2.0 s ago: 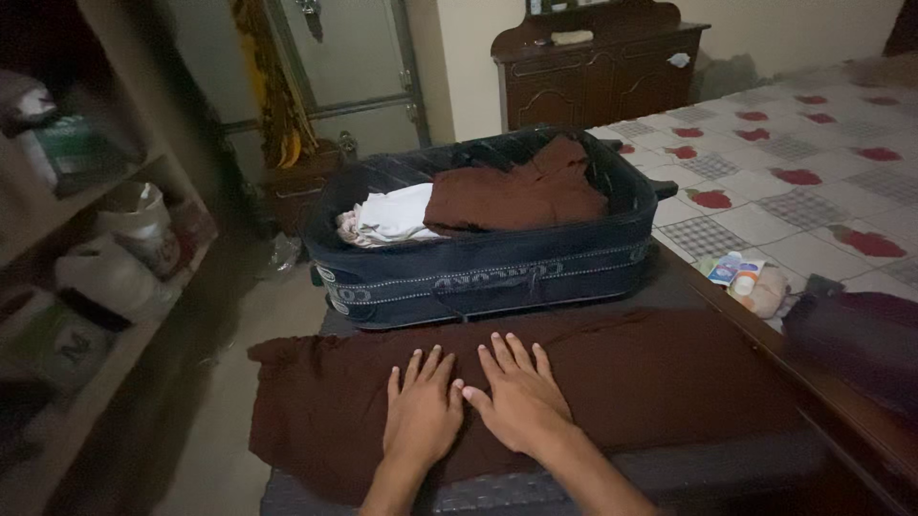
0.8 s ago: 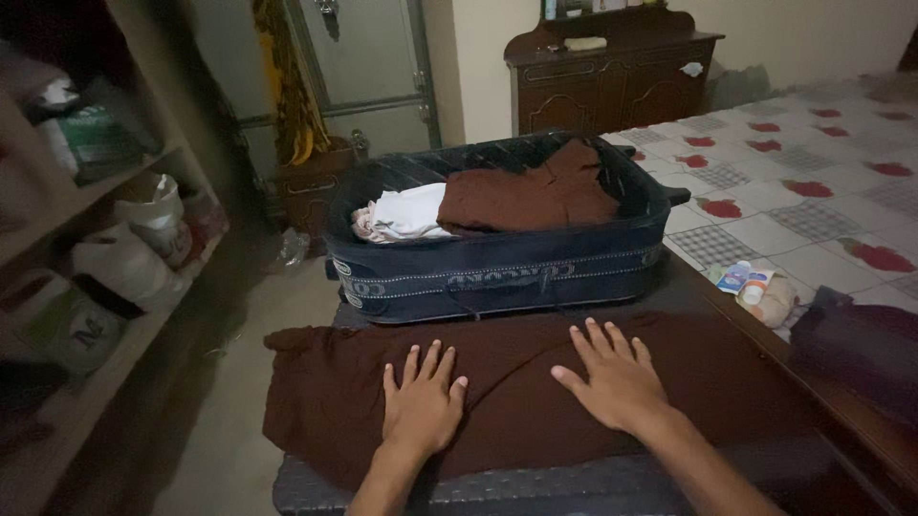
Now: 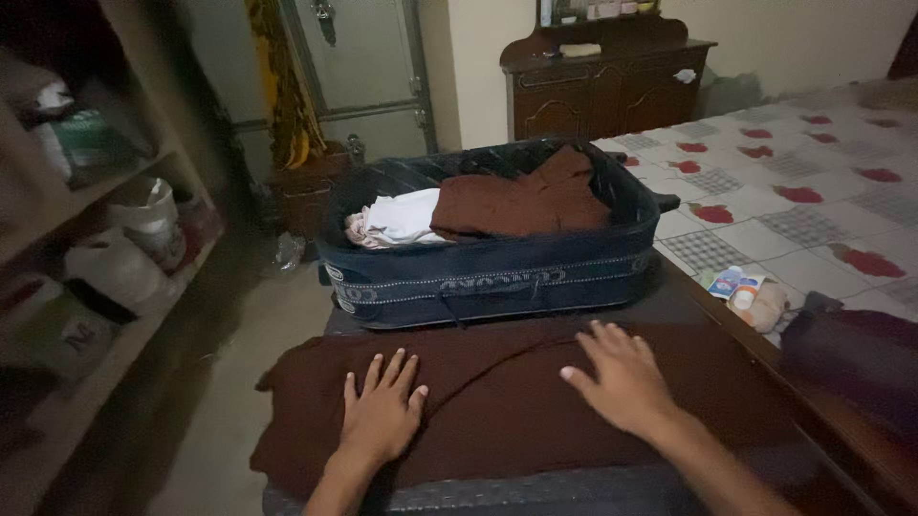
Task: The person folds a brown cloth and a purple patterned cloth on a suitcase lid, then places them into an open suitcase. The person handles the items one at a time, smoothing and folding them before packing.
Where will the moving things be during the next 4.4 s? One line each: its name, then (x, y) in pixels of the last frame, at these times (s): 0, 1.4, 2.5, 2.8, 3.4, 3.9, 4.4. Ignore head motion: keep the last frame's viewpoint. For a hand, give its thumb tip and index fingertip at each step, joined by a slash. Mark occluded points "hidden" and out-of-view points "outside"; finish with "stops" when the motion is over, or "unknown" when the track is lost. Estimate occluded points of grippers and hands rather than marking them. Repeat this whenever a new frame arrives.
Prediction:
brown cloth: (516, 404) (526, 407) (536, 404) (537, 404) (538, 401) (540, 396) (549, 398)
left hand: (421, 389)/(409, 358) (422, 387)/(415, 356) (522, 393)/(511, 356) (505, 390)/(495, 355) (497, 391)/(485, 358) (510, 392)/(498, 356) (518, 395)/(504, 360)
right hand: (569, 374)/(587, 336) (577, 390)/(598, 346) (549, 391)/(568, 347) (589, 384)/(609, 343) (697, 352)/(725, 327) (741, 356)/(753, 358) (781, 344)/(809, 332)

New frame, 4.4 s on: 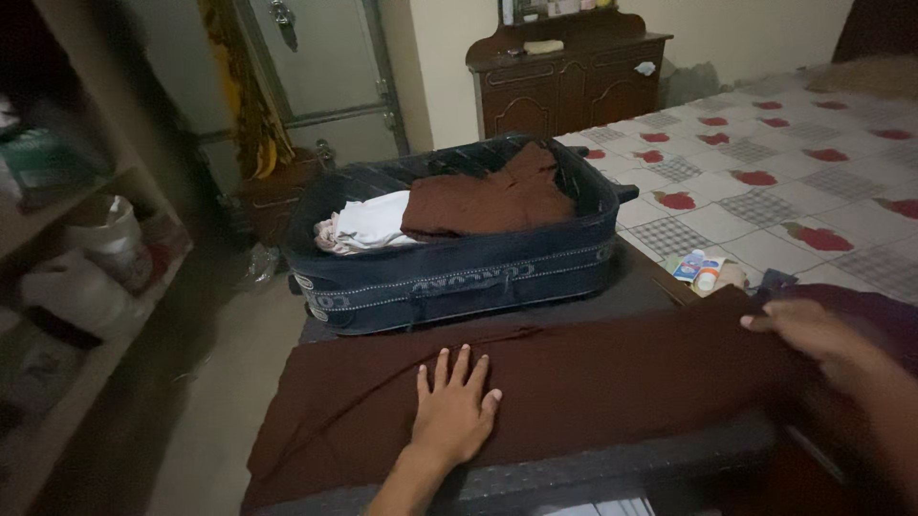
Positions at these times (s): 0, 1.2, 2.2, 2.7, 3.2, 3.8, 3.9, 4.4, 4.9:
brown cloth: (528, 393) (452, 408) (441, 405) (441, 402) (511, 390) stops
left hand: (495, 392)/(480, 359) (459, 317)/(499, 331) (365, 362)/(355, 343) (441, 388)/(421, 352) (500, 393)/(484, 352) (485, 387)/(466, 352) (482, 390)/(461, 357) (427, 396)/(403, 360) (396, 396)/(371, 361)
right hand: (746, 323)/(771, 310) (489, 316)/(475, 325) (546, 341)/(559, 325) (557, 342)/(566, 314) (660, 330)/(670, 307) (486, 375)/(494, 337) (485, 377)/(496, 338) (558, 368)/(579, 321) (587, 358)/(612, 316)

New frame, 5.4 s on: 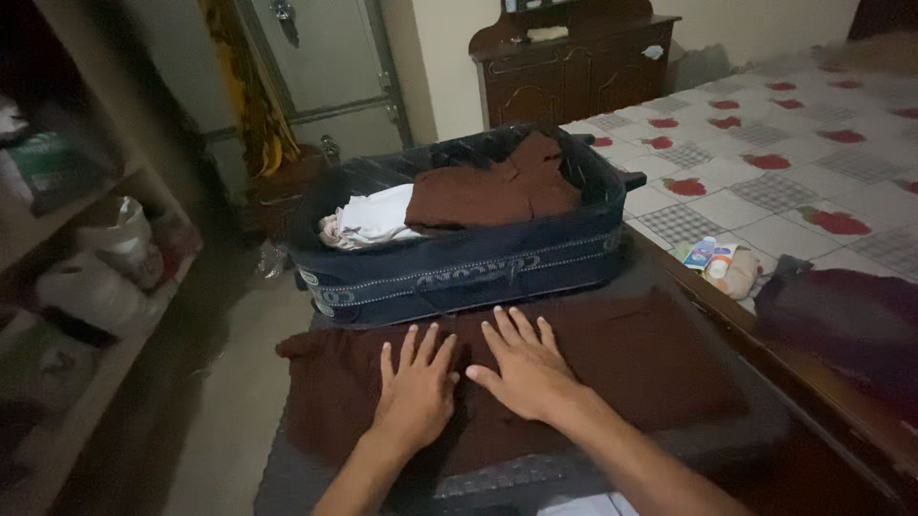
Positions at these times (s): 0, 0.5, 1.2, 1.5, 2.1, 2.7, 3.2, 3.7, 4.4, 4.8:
brown cloth: (509, 384) (514, 385) (511, 389) (514, 387) (538, 373) (596, 353) (614, 364) (595, 374) (478, 401) (486, 394)
left hand: (456, 379)/(449, 337) (456, 385)/(434, 352) (375, 379)/(312, 339) (362, 375)/(283, 326) (430, 309)/(367, 271) (610, 275)/(563, 230) (548, 314)/(541, 296) (507, 355)/(473, 322) (386, 379)/(367, 349) (466, 390)/(457, 350)
right hand: (471, 370)/(490, 324) (474, 377)/(490, 331) (553, 361)/(575, 319) (552, 357)/(572, 315) (551, 356)/(572, 312) (659, 247)/(601, 260) (648, 292)/(665, 284) (634, 310)/(659, 254) (512, 400)/(500, 378) (537, 420)/(543, 409)

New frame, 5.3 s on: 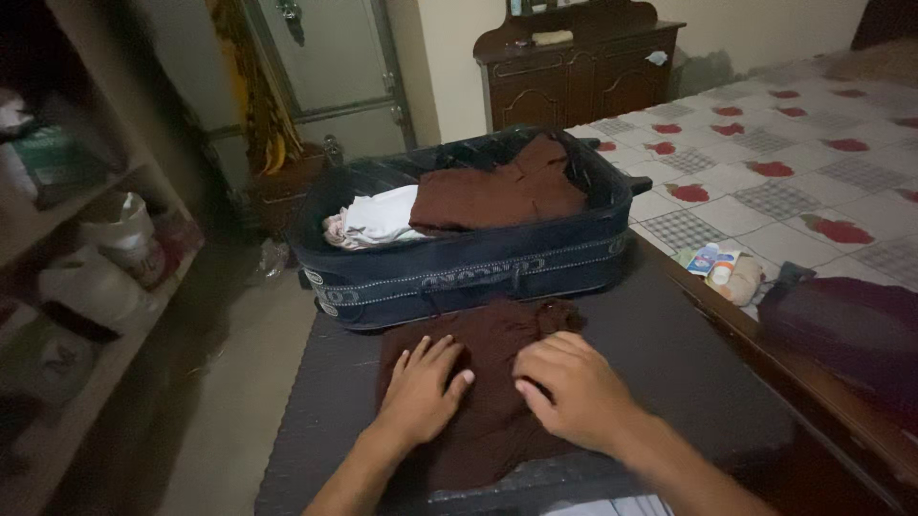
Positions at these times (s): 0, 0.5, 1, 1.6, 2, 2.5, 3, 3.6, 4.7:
brown cloth: (488, 390) (490, 389) (487, 386) (487, 390) (496, 388) (485, 391) (490, 390) (494, 396) (513, 374)
left hand: (470, 374)/(458, 341) (448, 371)/(433, 333) (443, 372)/(408, 338) (437, 370)/(408, 336) (458, 365)/(451, 329) (445, 369)/(406, 338) (423, 372)/(380, 336) (404, 355)/(395, 365) (388, 391)/(412, 392)
right hand: (522, 389)/(522, 378) (476, 370)/(488, 324) (515, 355)/(541, 303) (514, 356)/(542, 304) (468, 379)/(474, 329) (502, 369)/(518, 320) (534, 353)/(582, 296) (544, 336)/(562, 344) (653, 334)/(633, 314)

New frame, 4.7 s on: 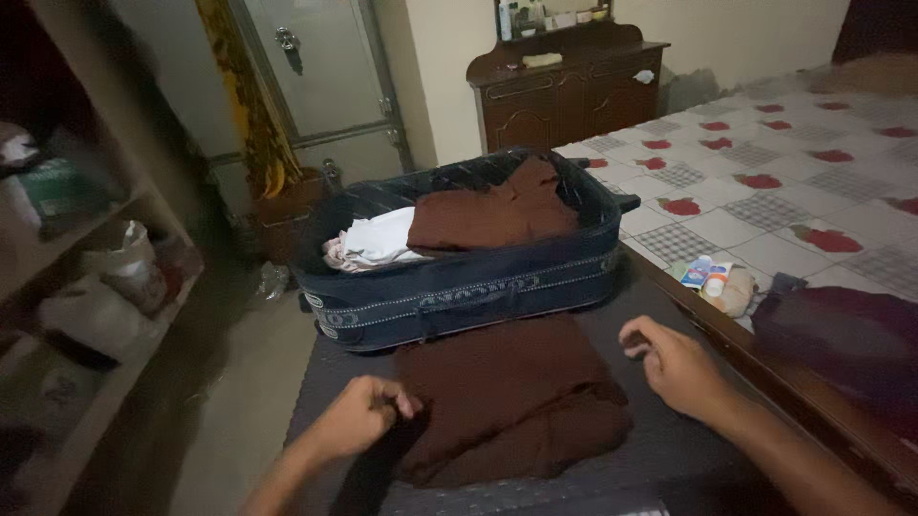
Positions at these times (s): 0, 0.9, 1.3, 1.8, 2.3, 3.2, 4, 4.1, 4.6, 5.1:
brown cloth: (509, 398) (504, 410) (506, 412) (498, 416) (508, 414) (512, 409) (507, 411) (504, 411) (504, 420) (502, 420)
left hand: (386, 419)/(409, 419) (443, 470)/(442, 459) (473, 374)/(473, 347) (478, 408)/(453, 368) (463, 405)/(428, 372) (465, 399)/(467, 365) (470, 407)/(441, 369) (465, 405)/(435, 369) (448, 405)/(405, 374) (434, 415)/(397, 386)
right hand: (646, 354)/(625, 335) (591, 446)/(591, 430) (497, 374)/(501, 355) (495, 392)/(517, 353) (537, 380)/(564, 345) (478, 419)/(470, 392) (531, 372)/(559, 336) (533, 371)/(565, 334) (539, 376)/(572, 337) (566, 387)/(598, 353)

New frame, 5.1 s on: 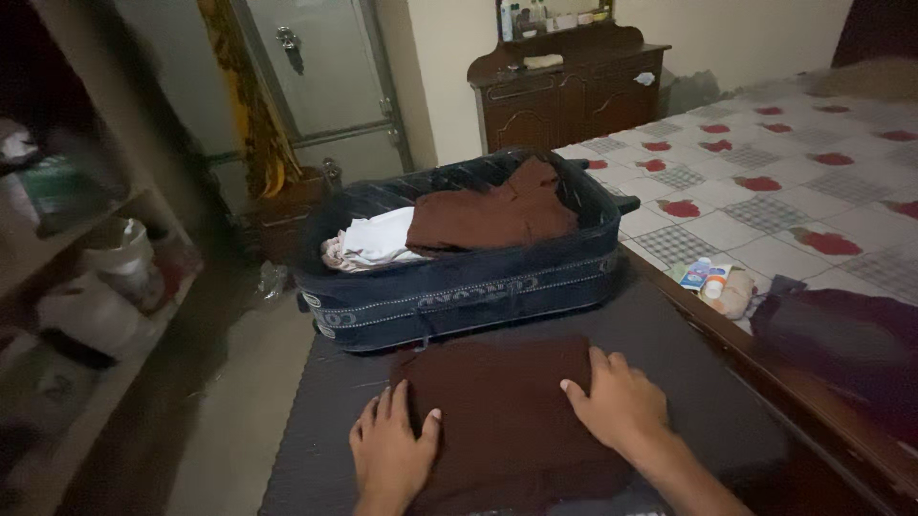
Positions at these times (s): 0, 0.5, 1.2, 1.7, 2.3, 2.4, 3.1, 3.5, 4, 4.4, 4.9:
brown cloth: (502, 420) (503, 428) (501, 437) (501, 435) (488, 429) (490, 429) (484, 428) (488, 416) (492, 422) stops
left hand: (434, 414)/(397, 385) (418, 425)/(389, 398) (418, 408)/(376, 389) (409, 414)/(383, 391) (396, 411)/(379, 382) (400, 412)/(382, 383) (391, 409)/(378, 380) (372, 415)/(364, 381) (397, 420)/(380, 380) (406, 430)/(405, 384) (403, 426)/(398, 383)
right hand: (567, 388)/(599, 354) (565, 397)/(592, 359) (558, 374)/(568, 385) (552, 383)/(571, 356) (539, 382)/(553, 369) (539, 389)/(559, 369) (544, 399)/(551, 361) (557, 381)/(558, 349) (548, 381)/(552, 368) (568, 380)/(555, 354) (575, 363)/(550, 369)

